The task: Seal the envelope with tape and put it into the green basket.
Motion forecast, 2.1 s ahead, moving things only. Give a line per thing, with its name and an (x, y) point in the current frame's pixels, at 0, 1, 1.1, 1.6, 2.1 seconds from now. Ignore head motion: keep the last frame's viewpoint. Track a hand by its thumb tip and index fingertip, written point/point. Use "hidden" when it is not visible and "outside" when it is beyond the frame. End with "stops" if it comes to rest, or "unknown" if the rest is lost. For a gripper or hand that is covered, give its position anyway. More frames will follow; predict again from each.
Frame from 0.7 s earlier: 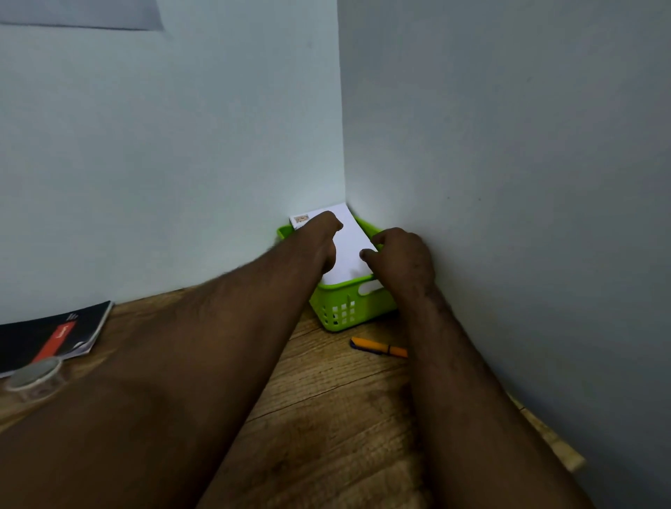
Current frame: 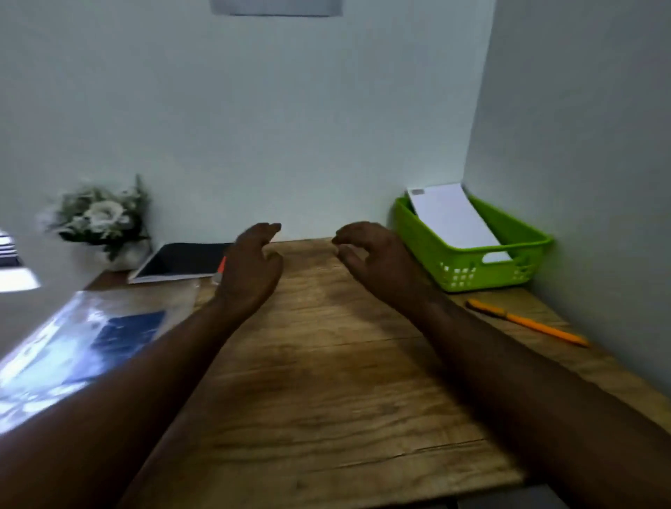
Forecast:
small roll of tape: hidden (338, 273) (408, 274) (587, 330) (568, 338)
left hand: (275, 255)/(277, 224) (286, 289)/(295, 264) (348, 304)/(360, 280) (494, 313)/(496, 297) (498, 318)/(491, 306)
right hand: (337, 246)/(336, 240) (327, 283)/(341, 245) (401, 281)/(419, 254) (572, 336)/(560, 314) (556, 342)/(538, 307)

